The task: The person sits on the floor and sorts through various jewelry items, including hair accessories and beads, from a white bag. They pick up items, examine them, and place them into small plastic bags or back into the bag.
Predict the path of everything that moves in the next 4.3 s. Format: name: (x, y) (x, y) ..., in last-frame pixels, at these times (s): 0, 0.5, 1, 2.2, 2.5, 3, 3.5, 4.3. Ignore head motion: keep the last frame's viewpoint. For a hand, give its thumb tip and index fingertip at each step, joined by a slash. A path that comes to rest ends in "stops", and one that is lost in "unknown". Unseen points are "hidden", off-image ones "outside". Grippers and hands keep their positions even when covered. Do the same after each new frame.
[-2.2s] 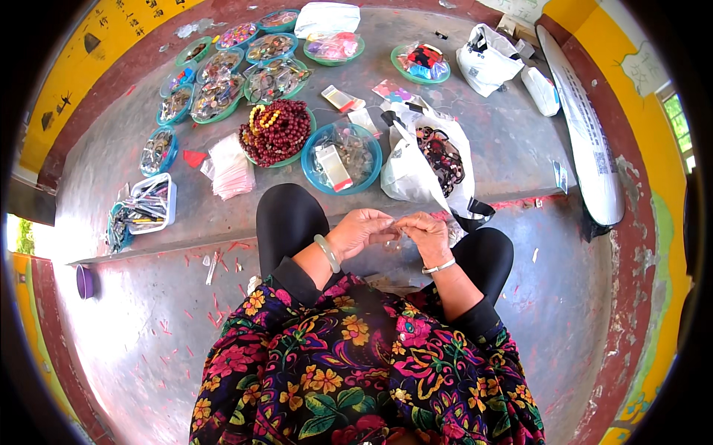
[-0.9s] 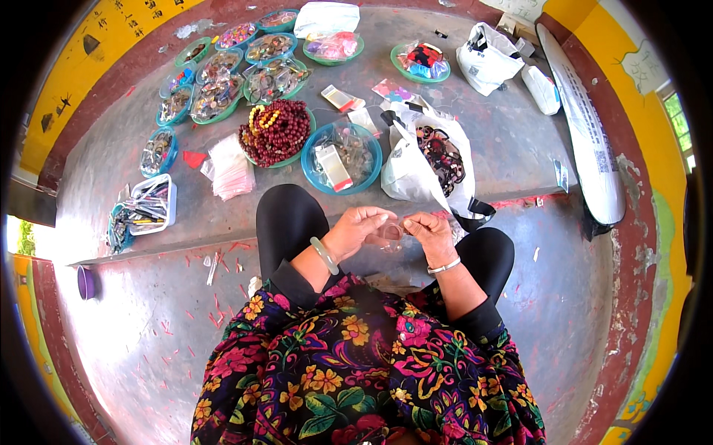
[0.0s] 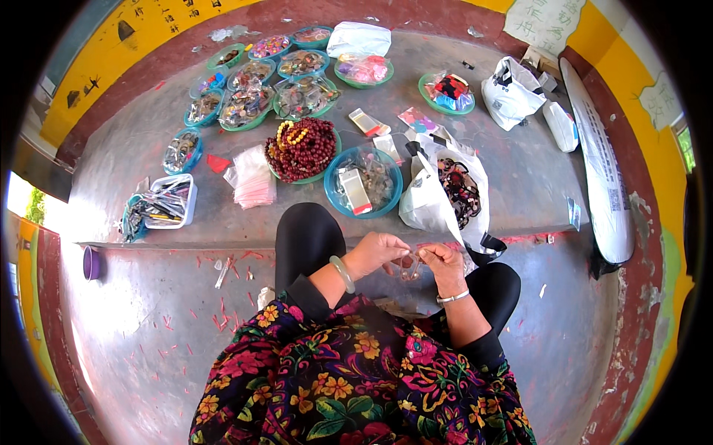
small clear zip bag with jewelry: (410, 267) (414, 261) (376, 171) hidden hidden hidden hidden hidden
stack of small zip bags with red edge: (354, 190) (354, 190) (354, 190) (355, 189) (356, 187) (368, 185) (410, 252) (408, 259)
left hand: (405, 251)/(409, 253) (410, 247)/(409, 250) (366, 164)/(365, 163) (349, 194)/(341, 194) (358, 196)/(342, 196) (366, 193)/(365, 190) (399, 260)/(404, 251) (406, 265)/(413, 253)
right hand: (421, 252)/(419, 253) (428, 246)/(426, 248) (435, 241)/(431, 247) (411, 259)/(409, 265) (414, 260)/(412, 268) (412, 260)/(409, 266) (421, 242)/(421, 247) (418, 247)/(421, 253)

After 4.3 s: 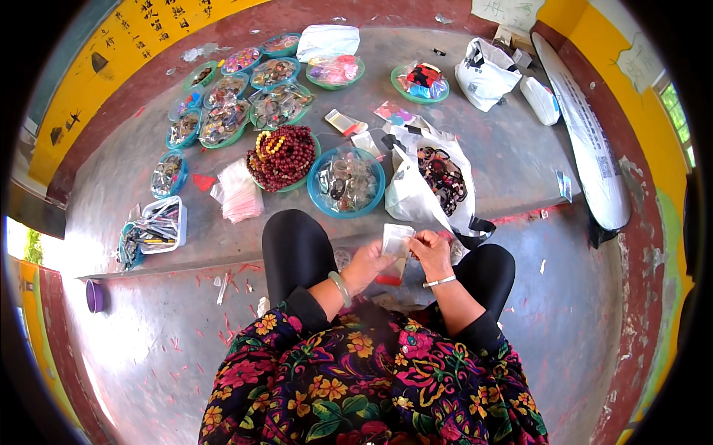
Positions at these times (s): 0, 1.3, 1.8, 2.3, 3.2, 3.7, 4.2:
stack of small zip bags with red edge: (393, 253) (395, 252) (396, 254) (362, 212) (332, 189) (341, 195) (341, 195)
small clear zip bag with red seal: hidden hidden hidden (442, 218) (428, 227) (411, 235) (401, 237)
left hand: (396, 258)/(402, 245) (400, 263)/(405, 243) (400, 263)/(404, 247) (367, 216)/(367, 207) (359, 194)/(353, 179) (398, 244)/(407, 233) (397, 242)/(395, 242)
right hand: (406, 239)/(411, 244) (408, 243)/(411, 241) (423, 233)/(422, 233) (439, 223)/(436, 227) (432, 227)/(430, 235) (420, 233)/(415, 241) (406, 246)/(404, 248)

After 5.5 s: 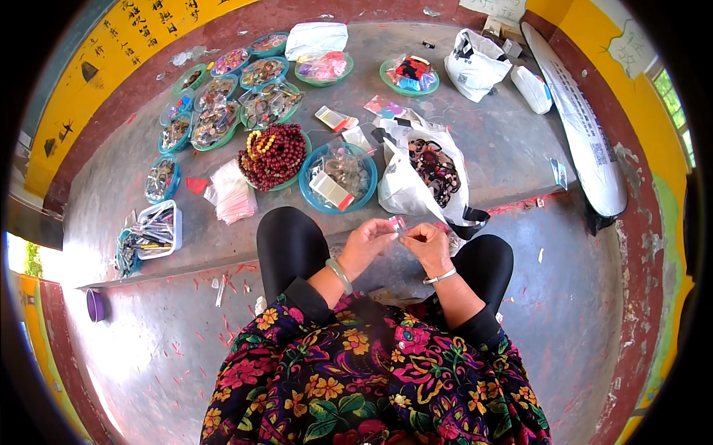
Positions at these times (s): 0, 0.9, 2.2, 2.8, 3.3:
small clear zip bag with red seal: (398, 226) (393, 229) (393, 243) (391, 249) (389, 250)
left hand: (393, 232)/(393, 229) (390, 235)/(394, 233) (397, 249)/(397, 249) (393, 256)/(399, 255) (396, 259)/(405, 252)
right hand: (401, 239)/(409, 241) (401, 238)/(399, 239) (403, 245)/(404, 242) (400, 252)/(401, 250) (398, 253)/(398, 252)

